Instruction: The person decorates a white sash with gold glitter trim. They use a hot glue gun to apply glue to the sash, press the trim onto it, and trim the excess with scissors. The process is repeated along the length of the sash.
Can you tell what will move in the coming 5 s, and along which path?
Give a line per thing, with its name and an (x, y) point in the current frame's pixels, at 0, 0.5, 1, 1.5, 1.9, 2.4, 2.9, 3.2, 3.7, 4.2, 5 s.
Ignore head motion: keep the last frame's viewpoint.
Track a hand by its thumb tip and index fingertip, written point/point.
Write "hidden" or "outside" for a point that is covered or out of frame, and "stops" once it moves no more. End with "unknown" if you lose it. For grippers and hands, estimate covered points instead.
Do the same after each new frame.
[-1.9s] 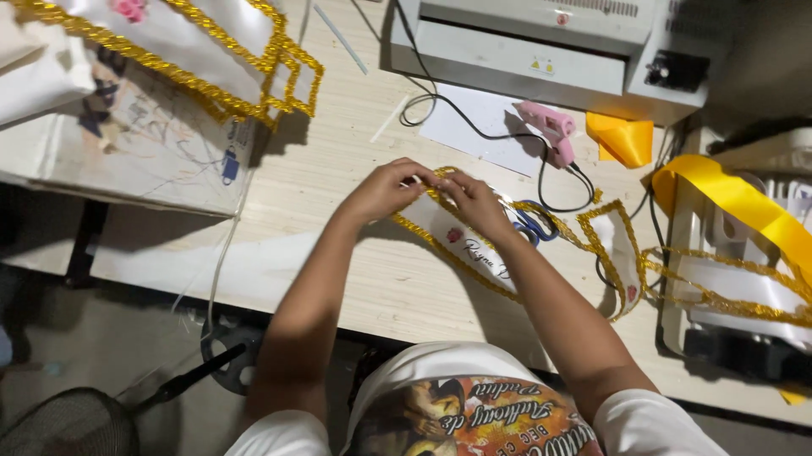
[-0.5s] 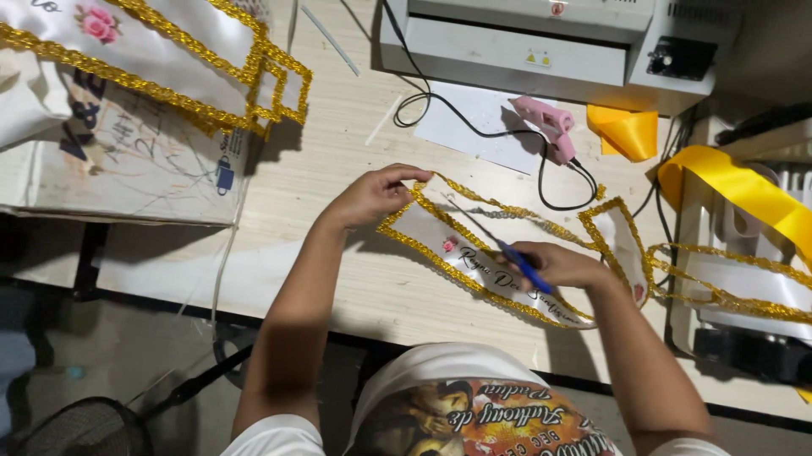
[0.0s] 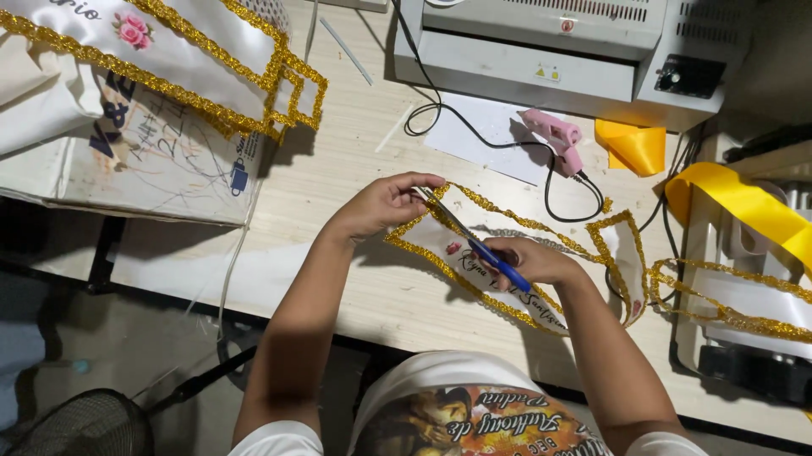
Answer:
white sash with gold edging and lettering: (500, 284) (496, 283) (499, 280) (498, 277) (498, 277) (494, 281) (494, 280) (494, 280) (505, 279) (498, 278) (481, 283)
blue-handled scissors: (475, 242) (472, 240) (471, 235) (472, 234) (468, 234) (467, 236) (467, 235) (467, 236) (518, 231) (517, 233) (579, 256)
left hand: (426, 213)/(444, 185) (429, 211)/(444, 186) (434, 212)/(450, 190) (436, 210)/(451, 191) (436, 211)/(451, 193) (438, 215)/(452, 197) (438, 216)/(452, 199) (437, 218)/(453, 197) (387, 199)/(390, 179) (374, 211)/(376, 189) (413, 210)/(420, 186)
right hand: (495, 295)/(475, 263) (490, 290)/(468, 256) (489, 290)/(465, 252) (494, 287)/(459, 249) (491, 286)/(455, 252) (491, 287)/(456, 252) (493, 286)/(456, 254) (489, 284)/(459, 250) (535, 270)/(542, 236) (539, 266)/(539, 234) (426, 205)/(422, 205)

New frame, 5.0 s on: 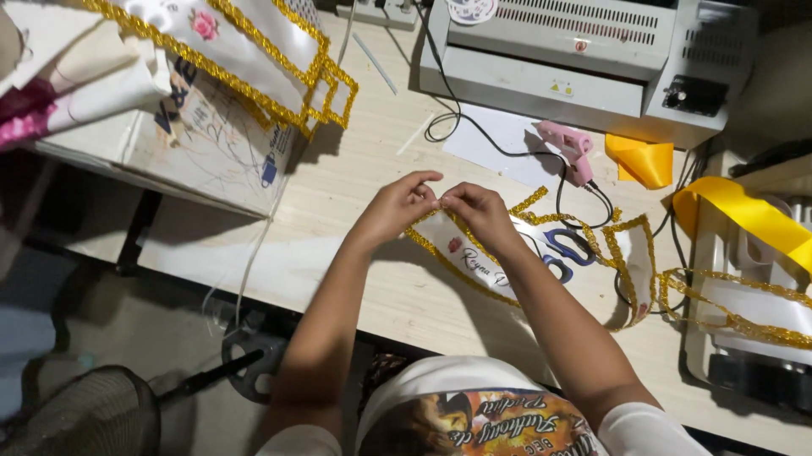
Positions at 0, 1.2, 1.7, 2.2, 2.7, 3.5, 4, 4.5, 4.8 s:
white sash with gold edging and lettering: (497, 276) (524, 276) (529, 257) (522, 251) (503, 225) (510, 202) (497, 179) (481, 167) (477, 168)
left hand: (435, 205)/(441, 184) (473, 184)/(470, 189) (474, 166)/(480, 166) (456, 152)/(459, 154) (450, 124)/(461, 119) (358, 61)/(361, 61) (317, 49)/(318, 50) (265, 32)/(269, 31) (270, 34)/(274, 32)
right hand: (446, 202)/(442, 203) (489, 179)/(485, 180) (552, 176)/(546, 193) (542, 175)/(538, 181) (475, 150)/(488, 116) (559, 245)/(561, 249) (620, 285)/(621, 284) (653, 284)/(656, 290) (661, 284)/(665, 291)

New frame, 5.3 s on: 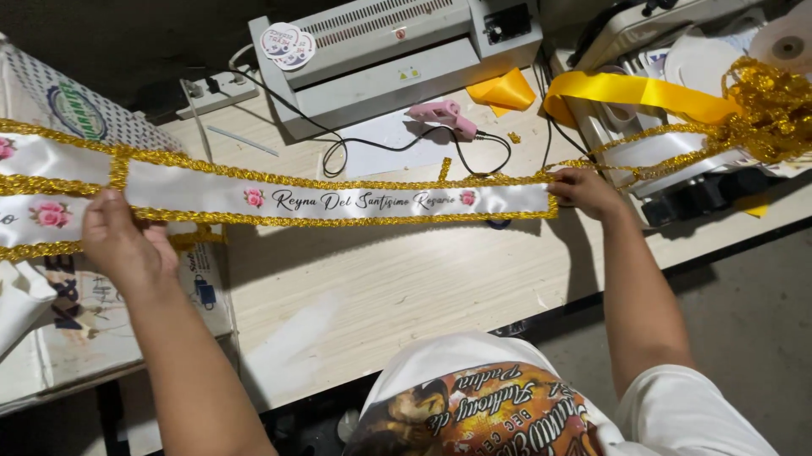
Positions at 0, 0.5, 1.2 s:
white sash with gold edging and lettering: (345, 201) (356, 221) (355, 211)
left hand: (111, 193)/(115, 192) (187, 197)/(190, 195) (242, 179)/(242, 171)
right hand: (549, 187)/(548, 185) (535, 186)/(536, 185) (545, 154)/(548, 157)

